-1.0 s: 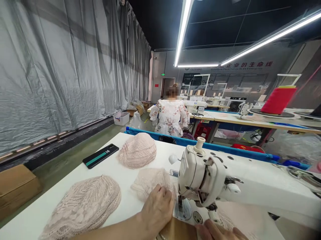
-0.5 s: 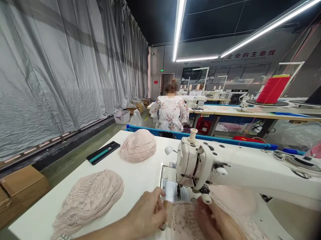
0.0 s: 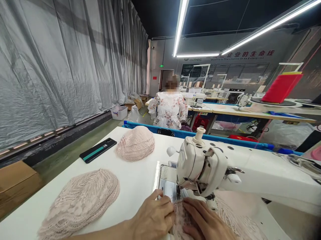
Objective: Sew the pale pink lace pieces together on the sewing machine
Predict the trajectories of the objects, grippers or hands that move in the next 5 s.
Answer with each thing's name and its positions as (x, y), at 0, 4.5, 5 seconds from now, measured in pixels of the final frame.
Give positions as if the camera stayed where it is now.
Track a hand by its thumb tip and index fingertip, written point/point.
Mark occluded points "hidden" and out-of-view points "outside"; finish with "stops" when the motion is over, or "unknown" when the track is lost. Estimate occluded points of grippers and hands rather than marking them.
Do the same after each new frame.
pale pink lace piece: (183, 219) (190, 206) hidden
left hand: (177, 214)/(175, 214) (174, 213)/(176, 211) outside/(148, 239)

